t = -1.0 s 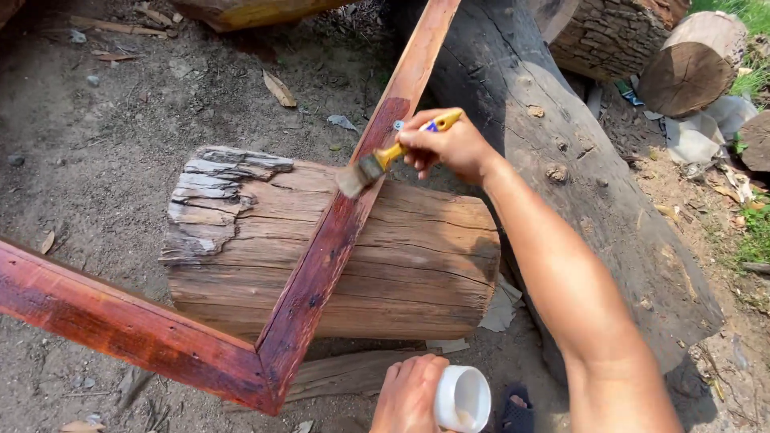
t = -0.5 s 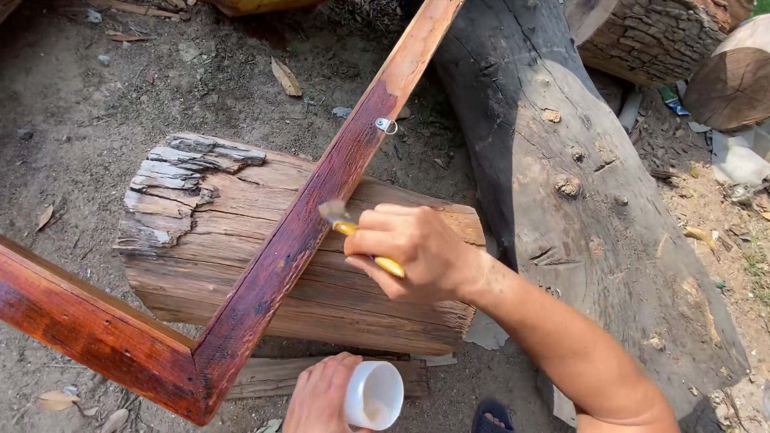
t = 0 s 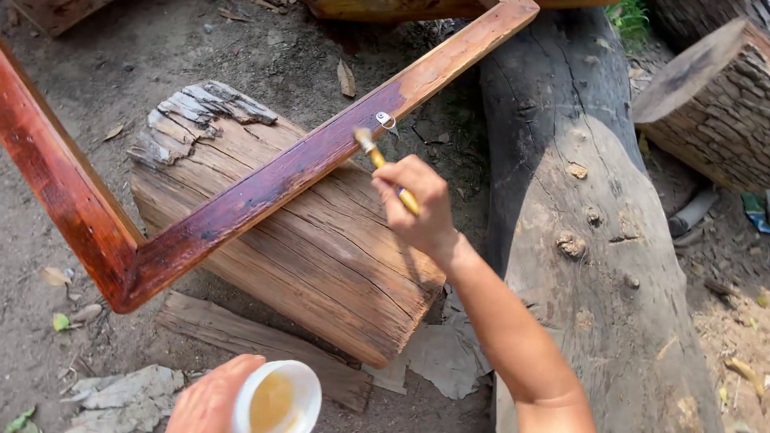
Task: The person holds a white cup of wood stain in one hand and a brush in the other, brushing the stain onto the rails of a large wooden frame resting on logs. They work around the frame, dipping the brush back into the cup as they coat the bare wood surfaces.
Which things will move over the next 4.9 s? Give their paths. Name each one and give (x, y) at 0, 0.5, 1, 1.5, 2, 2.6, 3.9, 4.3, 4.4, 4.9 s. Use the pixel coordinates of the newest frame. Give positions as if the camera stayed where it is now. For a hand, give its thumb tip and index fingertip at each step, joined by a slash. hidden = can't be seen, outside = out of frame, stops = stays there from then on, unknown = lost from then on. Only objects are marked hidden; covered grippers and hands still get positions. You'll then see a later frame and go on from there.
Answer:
yellow-handled paintbrush: (384, 167) (382, 182) (391, 178) (372, 177) (198, 210) (259, 264) (235, 280) (360, 222) (337, 310) (236, 400)
white plastic cup with yellow label: (276, 401) (276, 425) (238, 412) outside (197, 402) (206, 391) (227, 402) (198, 393) (198, 386) (196, 383)
left hand: (275, 419)/(248, 362) outside/(252, 389) outside/(229, 373) outside/(188, 391) (223, 429)/(184, 371) (232, 419)/(192, 360) outside/(215, 371) (208, 426)/(183, 358) (209, 418)/(176, 352) (216, 403)/(176, 347)
right hand: (381, 183)/(381, 179) (377, 200)/(377, 195) (382, 193)/(382, 188) (380, 182)/(378, 177) (199, 202)/(202, 199) (272, 260)/(267, 256) (254, 300)/(240, 299) (366, 241)/(362, 238) (350, 321)/(342, 316) (225, 410)/(218, 403)

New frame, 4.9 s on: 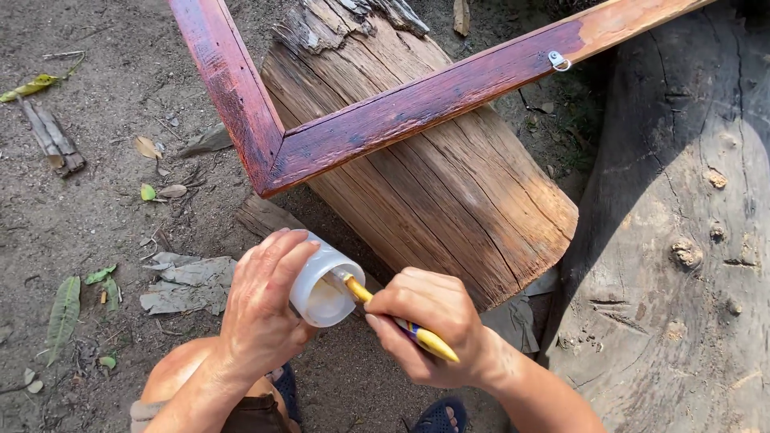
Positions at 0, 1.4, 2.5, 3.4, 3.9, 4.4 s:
yellow-handled paintbrush: (385, 310) (301, 273) (590, 140) (483, 180) (538, 157) (341, 242)
white plastic cup with yellow label: (318, 284) (159, 245) (166, 253) (174, 258) (178, 255) (156, 255)
left hand: (325, 307)/(312, 244) (206, 265)/(159, 223) (207, 279)/(194, 251) (215, 285)/(168, 233) (221, 287)/(171, 234) (205, 284)/(155, 234)
right hand: (370, 317)/(372, 308) (323, 295)/(311, 289) (596, 141)/(595, 132) (495, 186)/(498, 184) (524, 173)/(526, 168) (353, 261)/(353, 253)

